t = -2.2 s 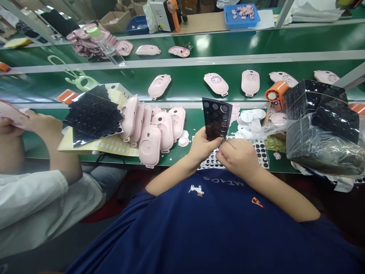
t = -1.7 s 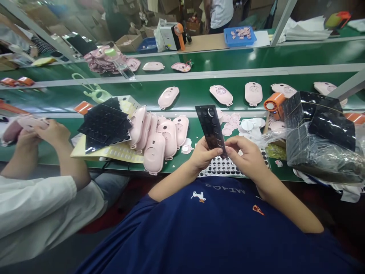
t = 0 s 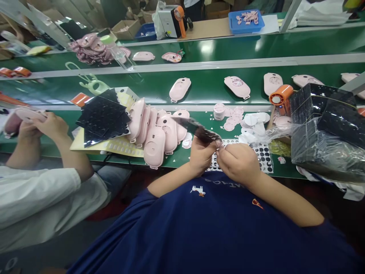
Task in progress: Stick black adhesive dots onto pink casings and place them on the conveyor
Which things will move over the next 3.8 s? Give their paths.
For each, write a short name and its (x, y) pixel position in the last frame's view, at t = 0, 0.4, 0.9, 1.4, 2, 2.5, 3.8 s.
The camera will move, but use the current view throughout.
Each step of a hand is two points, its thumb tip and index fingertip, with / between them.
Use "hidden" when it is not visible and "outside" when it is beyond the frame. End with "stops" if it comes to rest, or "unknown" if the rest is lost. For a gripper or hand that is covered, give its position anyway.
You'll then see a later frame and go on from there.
small sheet of black adhesive dots: (198, 130) (185, 171) (218, 162) (207, 118) (224, 133) (218, 137) (224, 148)
black perforated film strip: (198, 130) (201, 126) (204, 122) (207, 118) (224, 133) (218, 137) (224, 148)
left hand: (224, 143)/(209, 142) (209, 159)/(203, 151) (224, 149)/(217, 144) (216, 136)/(207, 131) (224, 140)/(222, 136) (220, 129)/(217, 127) (223, 132)/(221, 140)

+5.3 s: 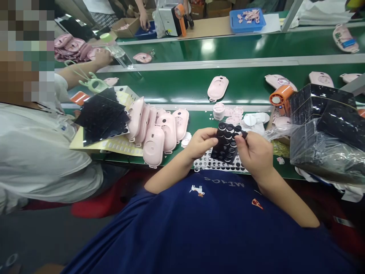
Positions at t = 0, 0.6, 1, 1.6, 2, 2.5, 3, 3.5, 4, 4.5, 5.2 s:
small sheet of black adhesive dots: (226, 142) (228, 138) (226, 136) (224, 130) (226, 131) (229, 129) (229, 128) (229, 127) (226, 125) (225, 125) (222, 131)
black perforated film strip: (226, 142) (220, 149) (226, 135) (211, 145) (234, 139) (239, 128) (219, 138) (243, 122) (241, 137) (245, 146) (243, 148)
left hand: (222, 139)/(224, 140) (225, 138)/(216, 145) (224, 141)/(222, 139) (224, 137)/(220, 134) (230, 145)/(227, 141) (234, 148)/(230, 140) unknown
right hand: (237, 139)/(238, 149) (226, 149)/(228, 154) (229, 139)/(231, 139) (227, 150)/(220, 150) (237, 136)/(236, 136) (242, 133)/(241, 132) (227, 152)/(220, 152) (241, 131)/(243, 130) (233, 143)/(231, 141) (232, 145)/(229, 144) (233, 149)/(229, 149)

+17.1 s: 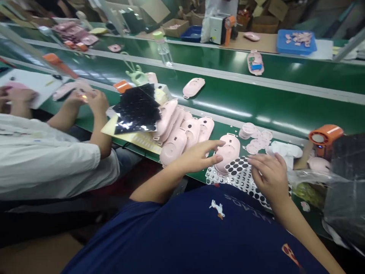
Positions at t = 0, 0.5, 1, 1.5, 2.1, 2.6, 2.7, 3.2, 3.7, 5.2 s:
small sheet of black adhesive dots: (237, 165) (210, 135) (212, 143) stops
pink oval casing: (227, 153) (228, 154) (230, 153) (229, 152) (229, 147) (240, 150) (240, 150) (246, 154) (209, 109) (253, 159)
round pink printed sticker: hidden hidden (253, 149) (250, 150) (244, 157) (239, 154) (240, 153) (246, 158) (214, 124) (255, 172)
left hand: (226, 157)/(226, 145) (210, 139)/(209, 130) (219, 151)/(216, 143) (227, 153)/(222, 143) (226, 145)/(226, 139) (236, 147)/(234, 135) (238, 147)/(236, 134) (247, 159)/(245, 141) (218, 130)/(210, 113) (251, 169)/(245, 147)
right hand: (252, 164)/(247, 163) (249, 170)/(246, 165) (254, 162)/(250, 154) (252, 154)/(247, 153) (250, 158)/(248, 158) (249, 166)/(239, 162) (246, 169)/(237, 159) (252, 164)/(247, 162) (256, 177)/(251, 170) (267, 171)/(268, 170)

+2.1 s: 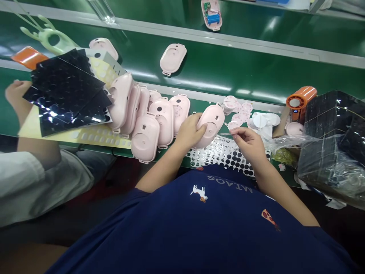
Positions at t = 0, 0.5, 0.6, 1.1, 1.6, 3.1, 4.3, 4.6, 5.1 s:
pink oval casing: (209, 126) (220, 128) (220, 128) (227, 131) (170, 78) (235, 135) (248, 131) (249, 132) (258, 87)
round pink printed sticker: (226, 134) (220, 132) (220, 131) (227, 135) (184, 100) (237, 148) hidden hidden (246, 104)
black adhesive dot: hidden hidden hidden hidden hidden (246, 143) (252, 135) (253, 137) (255, 77)
left hand: (206, 124)/(205, 117) (215, 125)/(212, 111) (217, 125)/(215, 110) (228, 137)/(225, 116) (191, 107)/(177, 86) (233, 146)/(225, 123) (245, 146)/(243, 121) (242, 149)/(243, 123) (246, 102)/(242, 81)
right hand: (233, 134)/(230, 134) (231, 143)/(220, 141) (229, 147)/(218, 138) (234, 140)/(229, 139) (239, 152)/(234, 145) (250, 145)/(250, 144) (254, 136)/(254, 136) (257, 137)/(258, 136) (271, 134)/(287, 111)

